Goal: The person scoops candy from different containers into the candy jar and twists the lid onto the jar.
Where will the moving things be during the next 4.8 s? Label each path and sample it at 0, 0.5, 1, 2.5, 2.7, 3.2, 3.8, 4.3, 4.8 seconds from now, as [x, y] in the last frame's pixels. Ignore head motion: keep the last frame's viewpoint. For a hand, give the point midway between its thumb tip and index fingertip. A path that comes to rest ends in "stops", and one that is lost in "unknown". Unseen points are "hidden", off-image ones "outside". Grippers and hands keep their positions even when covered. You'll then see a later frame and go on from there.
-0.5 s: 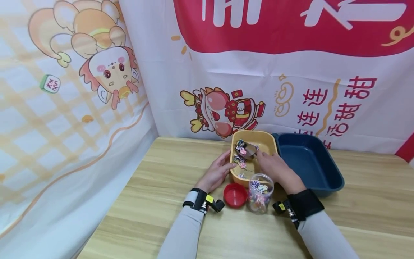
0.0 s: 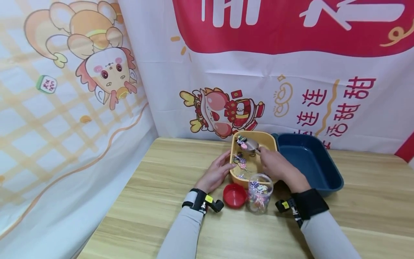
metal scoop: [250, 145] [260, 136] [282, 119] [298, 175] [290, 169] [259, 170] [250, 156] [252, 152] [248, 151]
right hand: [256, 158] [266, 144] [293, 130] [311, 174] [296, 169] [263, 168] [253, 161] [255, 160] [252, 164]

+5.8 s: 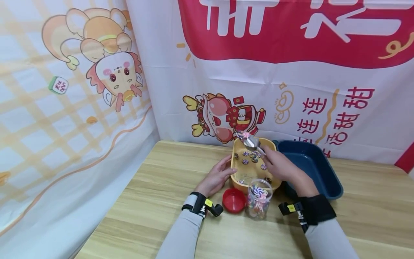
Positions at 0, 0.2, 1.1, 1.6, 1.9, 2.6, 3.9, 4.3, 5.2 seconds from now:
metal scoop: [252, 142] [253, 131] [288, 166] [298, 186] [300, 183] [273, 175] [261, 156] [251, 155] [251, 153]
right hand: [256, 152] [259, 142] [303, 169] [309, 184] [312, 182] [280, 174] [267, 160] [256, 165] [255, 166]

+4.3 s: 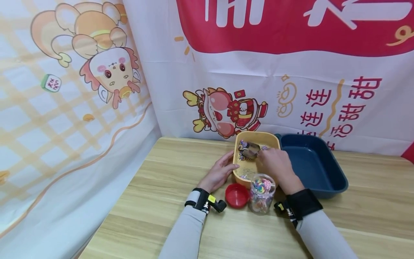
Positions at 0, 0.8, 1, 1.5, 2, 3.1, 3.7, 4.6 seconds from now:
metal scoop: [253, 150] [253, 149] [253, 148] [253, 144] [254, 132] [300, 172] [303, 180] [281, 180]
right hand: [258, 160] [257, 161] [257, 161] [258, 158] [259, 142] [313, 173] [315, 180] [290, 182]

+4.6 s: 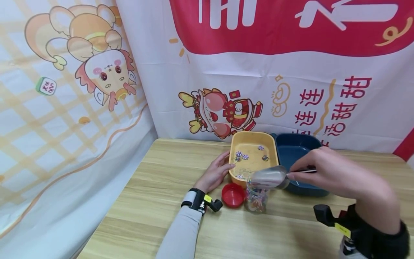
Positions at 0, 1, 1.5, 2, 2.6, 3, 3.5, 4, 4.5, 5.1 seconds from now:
metal scoop: [273, 178] [307, 187] [303, 207] stops
red jar lid: [234, 195] [234, 195] [234, 195] [234, 195] [223, 197] [215, 198] [230, 198] [218, 211] [244, 180] [263, 182]
left hand: [230, 157] [230, 157] [230, 157] [231, 156] [212, 159] [209, 159] [233, 182] [225, 212] [247, 171] [254, 182]
right hand: [283, 180] [321, 188] [316, 209] unknown

